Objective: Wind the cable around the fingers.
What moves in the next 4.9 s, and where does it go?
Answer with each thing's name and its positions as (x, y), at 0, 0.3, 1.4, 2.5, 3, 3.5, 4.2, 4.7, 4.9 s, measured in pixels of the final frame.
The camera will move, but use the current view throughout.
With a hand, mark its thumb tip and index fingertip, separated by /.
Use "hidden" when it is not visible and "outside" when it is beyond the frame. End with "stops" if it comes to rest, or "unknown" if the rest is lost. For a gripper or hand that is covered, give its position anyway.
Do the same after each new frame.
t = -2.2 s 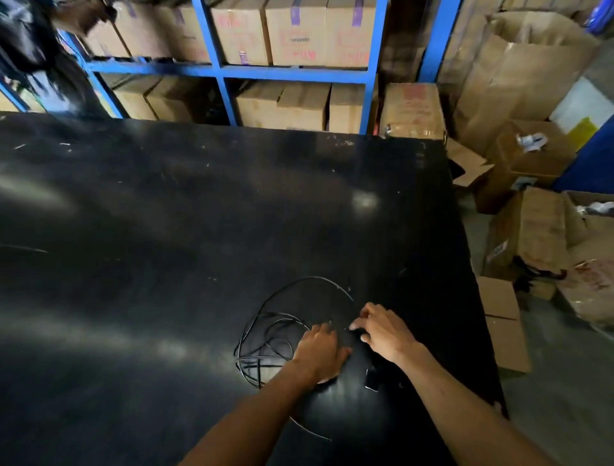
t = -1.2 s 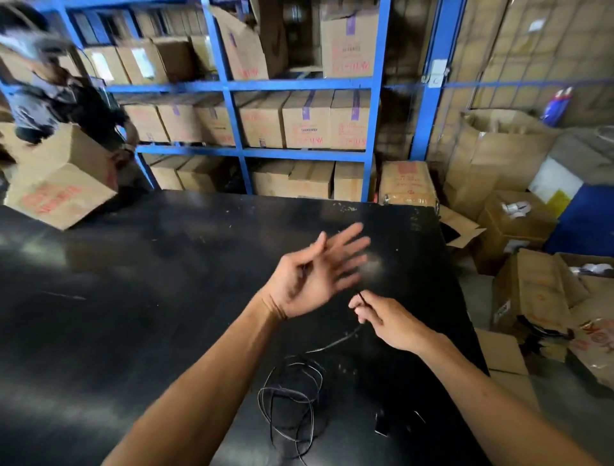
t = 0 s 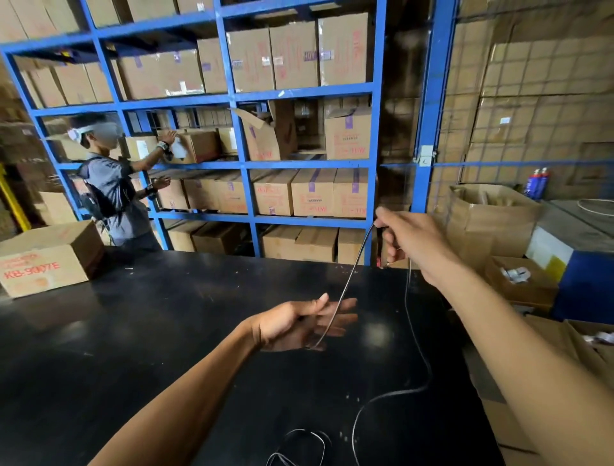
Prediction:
black cable: (384, 336) (379, 332) (373, 306) (315, 230) (330, 236) (344, 253) (315, 222) (327, 244) (339, 249)
left hand: (330, 299)/(354, 305) (341, 289)/(368, 287) (342, 273)/(378, 277) (260, 162)/(283, 158) (300, 216)/(327, 222) (325, 220)/(365, 224) (284, 184)/(310, 179) (290, 218)/(311, 221) (323, 244)/(343, 253)
right hand: (379, 210)/(373, 225) (358, 224)/(359, 230) (355, 241)/(356, 236) (344, 257)/(337, 252) (374, 160)/(369, 145) (344, 212)/(333, 210) (336, 263)/(327, 283) (397, 161)/(389, 190) (401, 101)/(388, 125)

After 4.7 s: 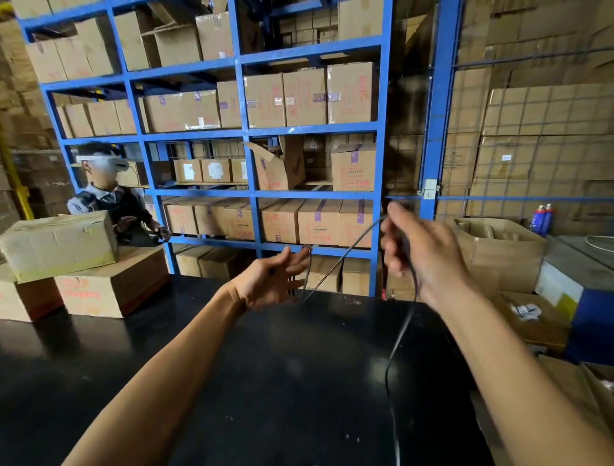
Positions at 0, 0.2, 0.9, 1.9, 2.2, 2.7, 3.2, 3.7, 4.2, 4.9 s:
black cable: (326, 276) (337, 281) (331, 267) (297, 233) (278, 230) (304, 249) (274, 229) (327, 282) (327, 240) (276, 227)
left hand: (292, 249)/(313, 253) (323, 276)/(342, 285) (310, 238)/(350, 236) (275, 211)/(301, 212) (253, 205)/(276, 206) (291, 225)/(302, 224) (260, 208)/(275, 210) (320, 264)/(332, 273) (303, 215)/(339, 209) (258, 207)/(270, 213)
right hand: (389, 204)/(381, 229) (393, 151)/(382, 171) (321, 321)/(324, 324) (324, 300)/(327, 325) (333, 303)/(326, 314) (361, 227)/(355, 254) (339, 266)/(354, 290) (336, 236)/(346, 238) (344, 271)/(331, 260) (351, 271)/(344, 284)

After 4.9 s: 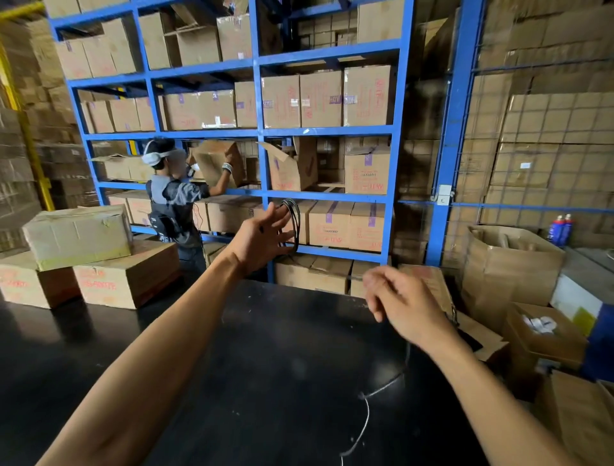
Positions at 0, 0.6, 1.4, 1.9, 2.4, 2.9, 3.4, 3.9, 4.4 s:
black cable: (292, 227) (346, 272) (306, 194) (310, 144) (316, 116) (328, 120) (347, 213) (354, 215) (331, 233)
left hand: (275, 206)/(285, 213) (337, 246)/(356, 262) (286, 177)/(309, 184) (291, 126)/(313, 130) (304, 100)/(320, 111) (315, 103)/(327, 109) (340, 188)/(350, 204) (337, 192)/(374, 196) (314, 213)/(329, 224)
right hand: (366, 274)/(359, 286) (368, 192)/(363, 205) (340, 259)/(328, 272) (348, 170)/(337, 187) (366, 80)/(351, 94) (365, 45)/(350, 82) (365, 149)/(375, 158) (373, 224)/(354, 222) (364, 284)/(360, 298)

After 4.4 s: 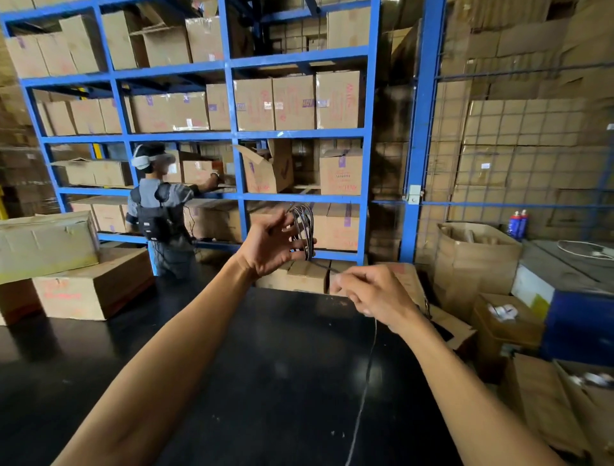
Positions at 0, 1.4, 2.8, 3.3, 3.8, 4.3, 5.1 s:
black cable: (303, 231) (386, 263) (387, 270) (355, 283) (388, 328) (372, 293) (360, 305)
left hand: (287, 212)/(301, 223) (368, 242)/(394, 255) (370, 250)/(400, 259) (343, 264)/(354, 272) (382, 306)/(393, 323) (358, 265)/(384, 282) (345, 281)/(336, 299)
right hand: (335, 277)/(332, 291) (385, 285)/(382, 295) (395, 283)/(389, 290) (388, 312)/(384, 317) (394, 269)/(390, 272) (400, 291)/(392, 289) (387, 318)/(387, 314)

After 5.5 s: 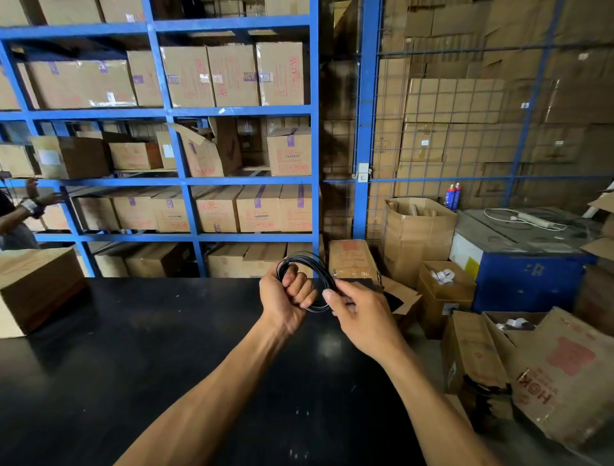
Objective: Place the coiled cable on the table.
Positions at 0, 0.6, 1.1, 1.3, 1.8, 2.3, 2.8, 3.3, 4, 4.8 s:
black cable: (307, 282) (306, 288) (331, 285) (314, 297) (317, 310) (311, 316) (327, 309) (337, 307) (321, 369) (322, 395)
left hand: (292, 269)/(284, 285) (287, 259)/(291, 288) (288, 275)/(303, 308) (305, 293)/(322, 314) (295, 284)/(308, 289) (314, 302)/(322, 300) (293, 295)/(313, 297) (314, 285)/(313, 313) (306, 357)/(316, 353) (310, 367)/(319, 386)
right hand: (328, 290)/(329, 279) (324, 294)/(322, 307) (351, 289)/(351, 299) (336, 299)/(337, 311) (338, 308)/(338, 303) (328, 313)/(330, 313) (347, 305)/(344, 305) (356, 305)/(354, 282) (339, 349)/(334, 334) (338, 373)/(327, 367)

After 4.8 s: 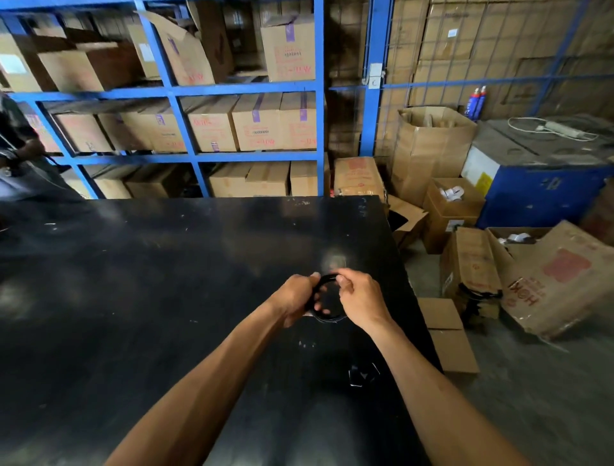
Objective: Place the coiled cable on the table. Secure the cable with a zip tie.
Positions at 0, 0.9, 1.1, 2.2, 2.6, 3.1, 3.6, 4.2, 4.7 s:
black cable: (328, 298) (321, 343) (323, 345) (333, 331) (330, 329) (333, 326) (336, 304) (343, 290) (341, 305)
small black cable tie clip: (356, 378) (356, 378) (356, 380) hidden hidden (338, 306) (340, 284) (343, 308) (344, 323)
left hand: (316, 274)/(325, 290) (312, 326)/(314, 336) (313, 327)/(315, 337) (332, 309)/(334, 316) (330, 308)/(332, 313) (328, 305)/(335, 312) (325, 304)/(328, 306) (321, 274)/(323, 270) (334, 289)/(341, 281)
right hand: (343, 279)/(332, 274) (352, 368)/(351, 355) (355, 365)/(346, 361) (344, 304)/(341, 301) (335, 319)/(337, 306) (346, 308)/(344, 305) (342, 293)/(338, 268) (358, 282)/(348, 283) (352, 293)/(341, 291)

